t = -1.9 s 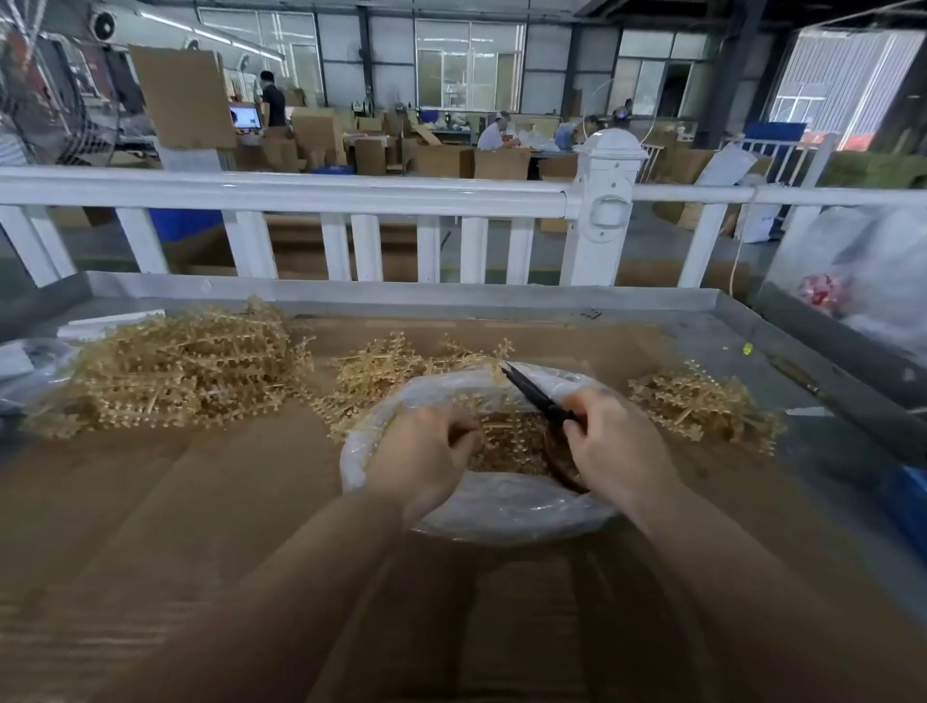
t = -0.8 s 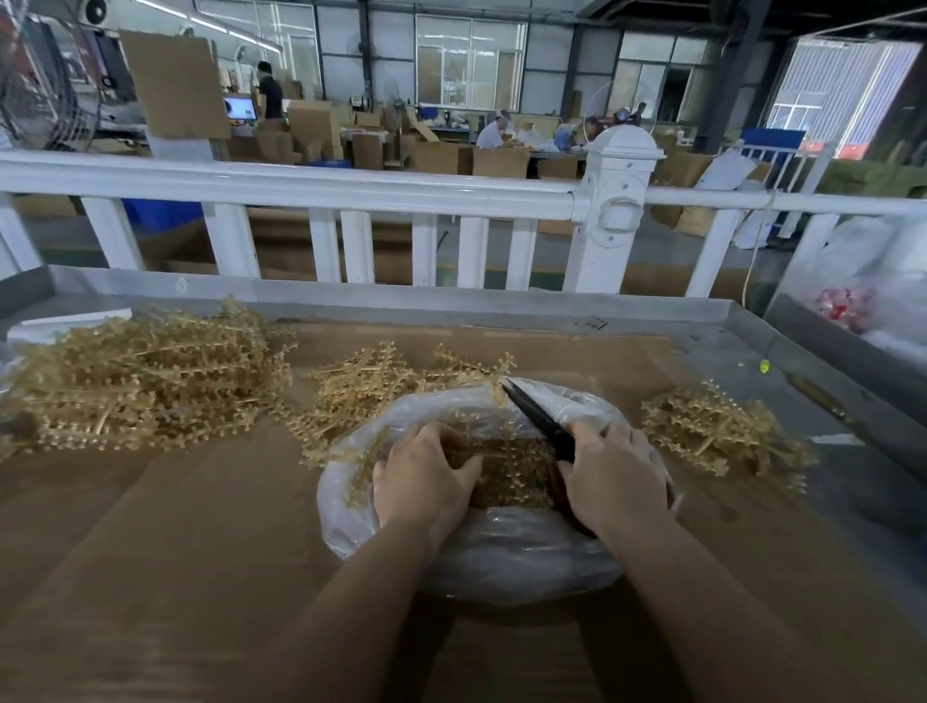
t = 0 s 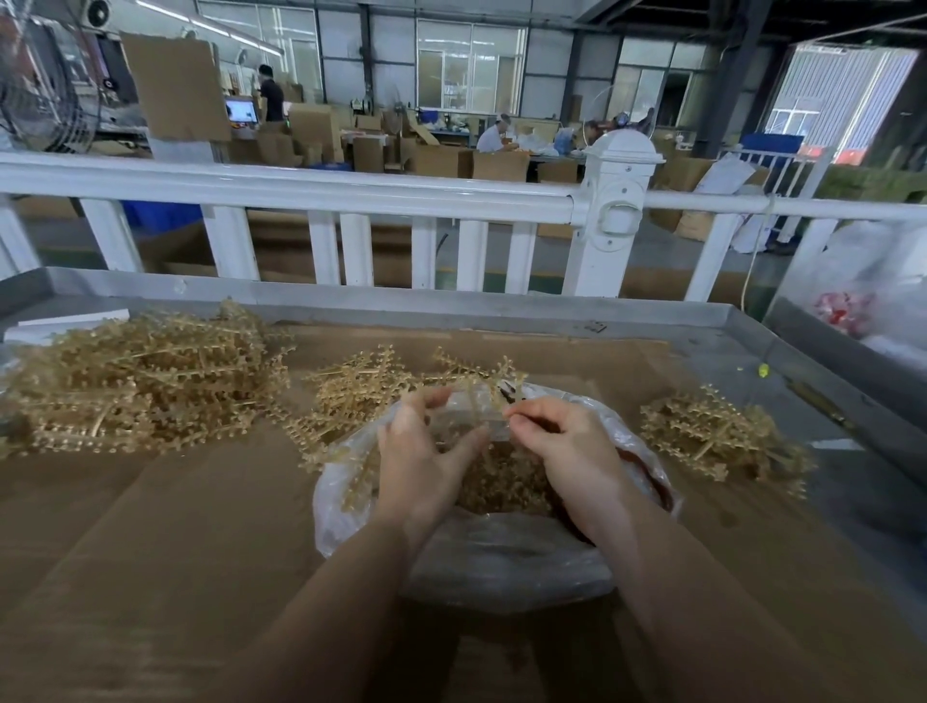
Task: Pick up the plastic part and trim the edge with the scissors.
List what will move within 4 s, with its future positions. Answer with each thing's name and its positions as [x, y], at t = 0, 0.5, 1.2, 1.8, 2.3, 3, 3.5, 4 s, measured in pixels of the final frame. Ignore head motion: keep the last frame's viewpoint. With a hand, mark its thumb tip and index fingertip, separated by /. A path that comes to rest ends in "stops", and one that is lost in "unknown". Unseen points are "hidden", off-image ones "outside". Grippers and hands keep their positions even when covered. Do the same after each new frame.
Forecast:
red-handled scissors: [558, 442] [554, 450] [565, 452] [565, 417] [551, 431] [522, 466] [527, 468] [529, 472]
gold plastic sprig: [472, 403] [496, 395] [458, 408] [465, 399] [471, 398] [453, 412] stops
left hand: [489, 426]/[459, 392] [499, 419]/[492, 408] [470, 429]/[461, 414] [469, 429]/[462, 401] [467, 420]/[460, 401] [456, 427]/[450, 415] [466, 428]/[459, 413] [467, 431]/[457, 415]
right hand: [506, 415]/[495, 407] [522, 410]/[512, 405] [564, 459]/[583, 427] [539, 423]/[544, 391] [514, 443]/[538, 412] [480, 498]/[513, 454] [501, 481]/[515, 457] [508, 481]/[520, 463]

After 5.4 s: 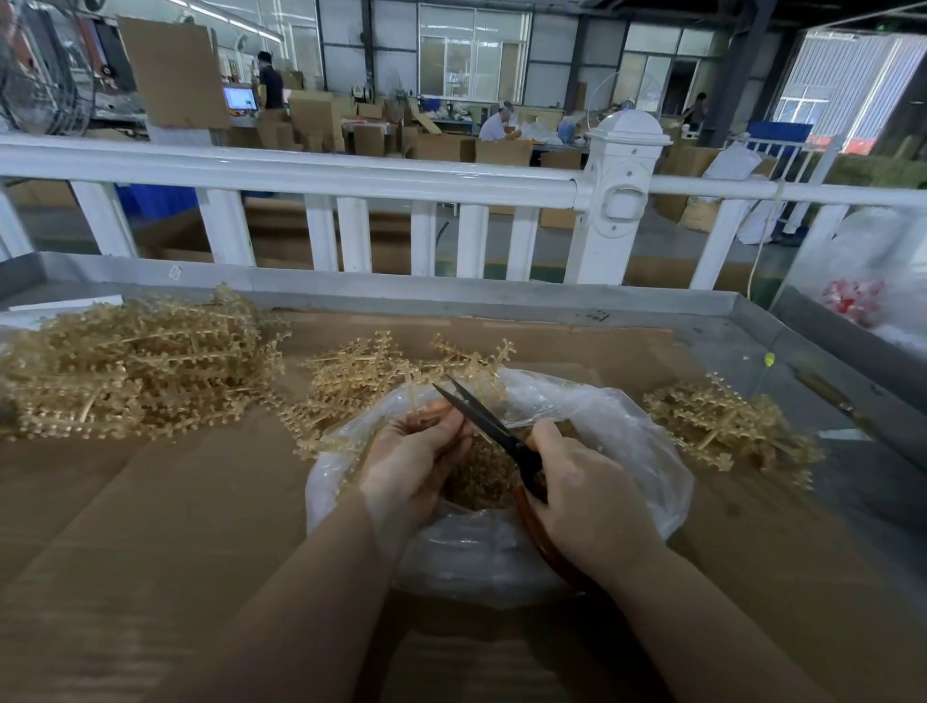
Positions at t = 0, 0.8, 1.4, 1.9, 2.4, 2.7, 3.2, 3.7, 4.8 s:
right hand: [514, 473]/[529, 459] [501, 477]/[520, 457] [507, 469]/[525, 458] [503, 469]/[525, 446] [502, 458]/[526, 442] [493, 470]/[519, 448] [494, 469]/[516, 448] [498, 464]/[517, 446] [494, 459]/[510, 449]

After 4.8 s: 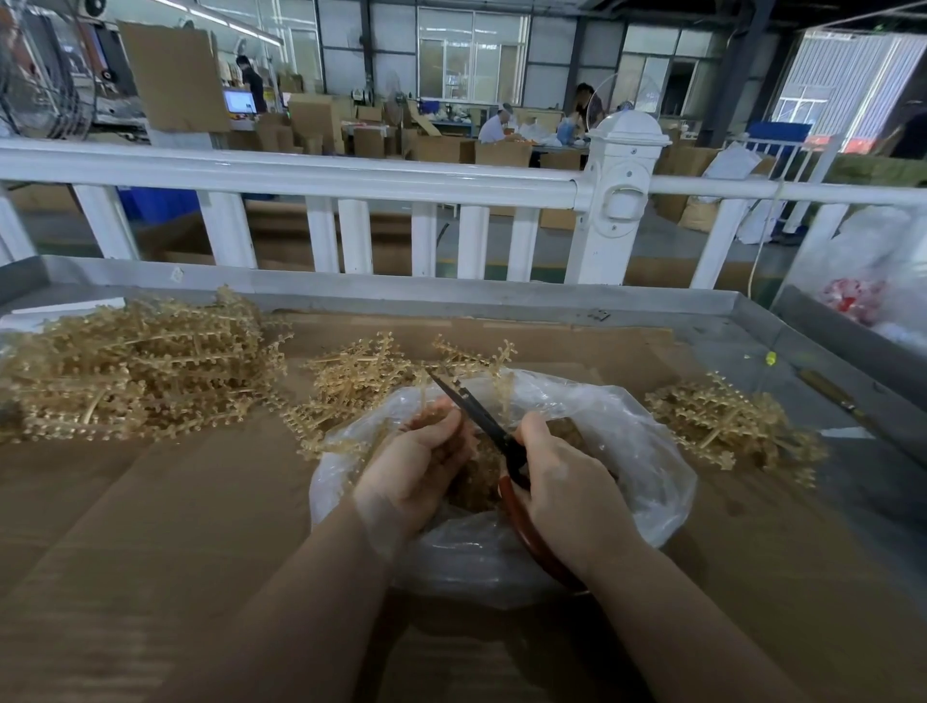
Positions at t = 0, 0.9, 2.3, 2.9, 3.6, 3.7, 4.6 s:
red-handled scissors: [516, 457] [515, 459] [510, 458] [511, 452] [515, 445] [526, 442] [540, 426]
gold plastic sprig: [471, 406] [472, 407] [473, 407] [474, 406] [478, 408] [482, 408] [491, 380]
left hand: [462, 419]/[471, 407] [458, 410]/[467, 410] [457, 412]/[461, 417] [462, 414]/[466, 417] [454, 412]/[470, 410] [453, 409]/[472, 405] [463, 403]/[473, 380]
right hand: [496, 458]/[513, 448] [497, 465]/[510, 447] [499, 452]/[506, 436] [493, 454]/[504, 437] [489, 452]/[508, 435] [495, 447]/[515, 431] [509, 428]/[524, 416]

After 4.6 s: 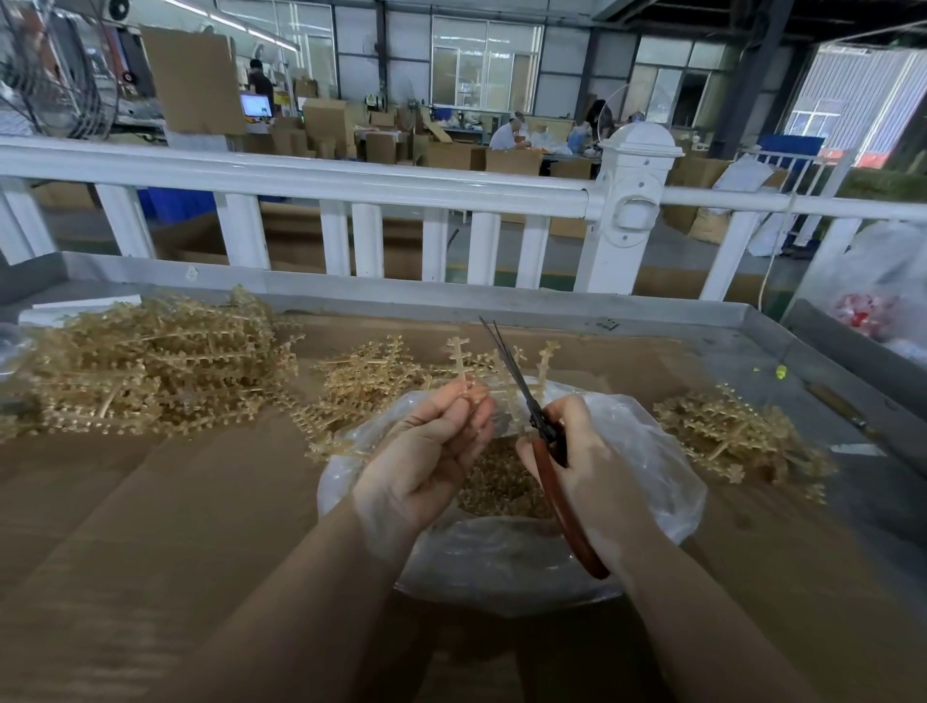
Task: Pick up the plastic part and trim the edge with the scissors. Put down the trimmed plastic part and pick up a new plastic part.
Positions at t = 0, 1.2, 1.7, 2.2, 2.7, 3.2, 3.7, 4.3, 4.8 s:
red-handled scissors: [549, 433] [545, 441] [541, 442] [536, 428] [482, 450] [489, 459] [486, 461] [487, 458] [499, 432]
gold plastic sprig: [501, 386] [490, 386] [462, 381] [475, 398] [508, 400] [534, 404] [646, 396] [635, 410] [635, 410]
left hand: [473, 408]/[484, 386] [463, 406]/[464, 390] [428, 396]/[424, 384] [461, 418]/[459, 399] [463, 393]/[482, 407] [471, 396]/[500, 418] [463, 401]/[484, 419] [467, 396]/[488, 413] [479, 375]/[503, 395]
right hand: [518, 434]/[533, 423] [507, 444]/[531, 434] [515, 450]/[538, 433] [512, 435]/[527, 408] [478, 473]/[475, 406] [537, 406]/[532, 399] [651, 404]/[642, 404] [523, 464]/[517, 396] [486, 468]/[494, 391]

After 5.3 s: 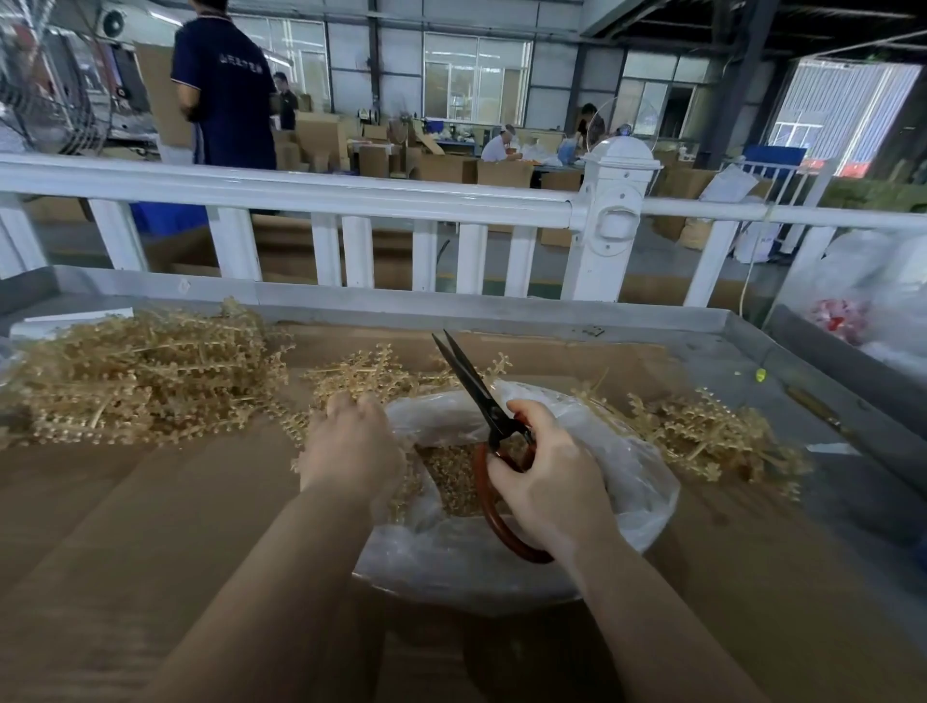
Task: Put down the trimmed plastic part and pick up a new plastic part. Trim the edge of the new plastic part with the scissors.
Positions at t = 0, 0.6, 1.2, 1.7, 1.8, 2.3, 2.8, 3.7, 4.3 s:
red-handled scissors: [503, 431] [510, 440] [521, 431] [546, 418] [541, 420] [537, 419] [528, 408] [513, 450] [506, 458]
gold plastic sprig: hidden [369, 426] [424, 324] [468, 411] [470, 411] [463, 414] [467, 422] [442, 407] [437, 411]
left hand: [377, 430]/[369, 407] [411, 461]/[398, 446] [414, 326]/[425, 314] [430, 399]/[435, 397] [443, 403]/[446, 397] [465, 437]/[468, 430] [500, 452]/[499, 440] [438, 402]/[430, 405] [432, 401]/[418, 404]
right hand: [484, 449]/[500, 391] [493, 458]/[505, 404] [500, 436]/[504, 406] [522, 413]/[525, 396] [518, 422]/[525, 397] [516, 417]/[523, 392] [502, 404]/[515, 383] [464, 464]/[495, 433] [463, 477]/[489, 449]

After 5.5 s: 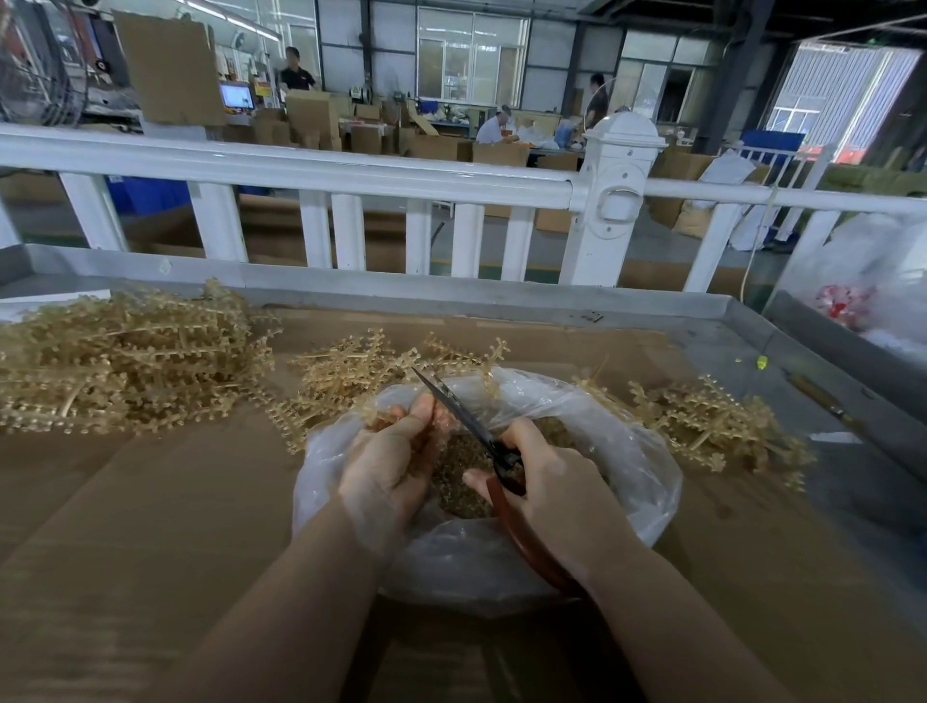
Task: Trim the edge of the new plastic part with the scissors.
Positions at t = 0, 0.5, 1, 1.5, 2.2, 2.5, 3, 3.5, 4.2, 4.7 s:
left hand: [432, 400]/[420, 396] [450, 414]/[425, 420] [441, 420]/[430, 415] [444, 423]/[435, 411] [437, 410]/[426, 416] [434, 407]/[419, 417] [441, 407]/[430, 417] [451, 411]/[443, 423] [458, 414]/[452, 425] [463, 420]/[460, 420]
right hand: [465, 469]/[497, 452] [464, 460]/[496, 449] [464, 475]/[491, 458] [462, 480]/[489, 456] [458, 481]/[488, 453] [459, 483]/[489, 458] [459, 482]/[494, 463] [460, 465]/[491, 448] [456, 451]/[486, 434] [457, 448]/[489, 440]

